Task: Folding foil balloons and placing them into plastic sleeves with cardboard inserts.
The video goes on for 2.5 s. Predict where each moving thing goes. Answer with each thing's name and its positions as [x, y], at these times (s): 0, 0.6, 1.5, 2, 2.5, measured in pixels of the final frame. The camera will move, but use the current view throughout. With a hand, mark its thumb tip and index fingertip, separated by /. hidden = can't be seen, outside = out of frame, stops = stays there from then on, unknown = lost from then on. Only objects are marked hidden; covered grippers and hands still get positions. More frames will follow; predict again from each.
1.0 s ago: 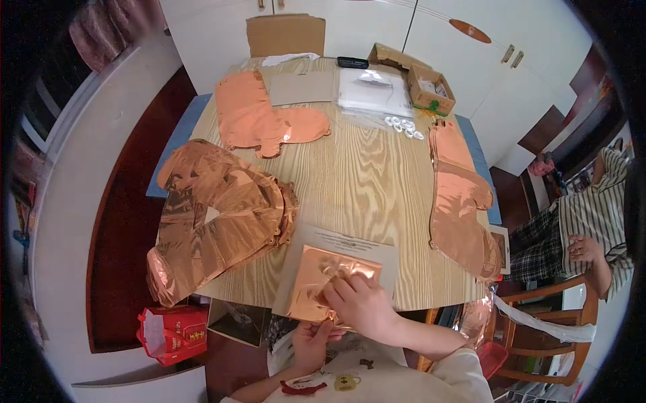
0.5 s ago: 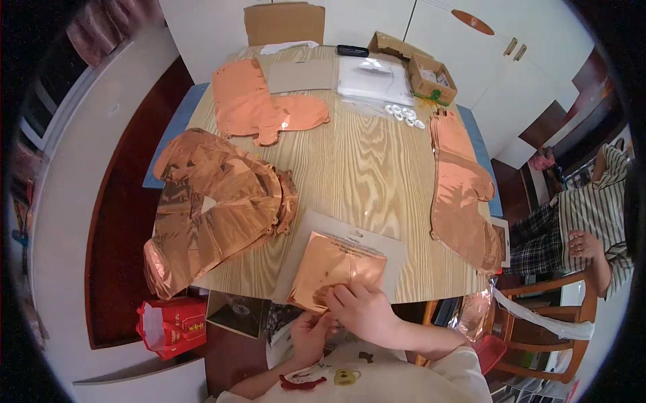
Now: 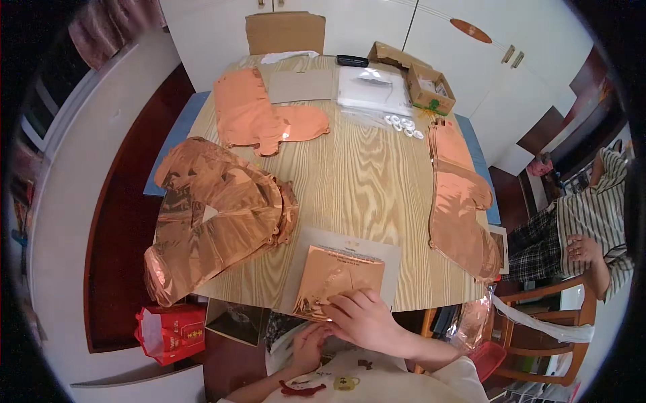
folded rose-gold foil balloon: [339, 283] [346, 273] [348, 269] [346, 255] [340, 250]
clear plastic sleeve with cardboard insert: [342, 274] [348, 266] [349, 262] [347, 252] [340, 247]
left hand: [320, 327]/[330, 322] [324, 325]/[336, 319] [325, 311]/[328, 294] [321, 290]/[325, 273] [305, 279]/[311, 258]
right hand: [335, 328]/[328, 308] [341, 321]/[334, 305] [365, 307]/[360, 289] [376, 291]/[361, 276] [397, 129]/[401, 124]

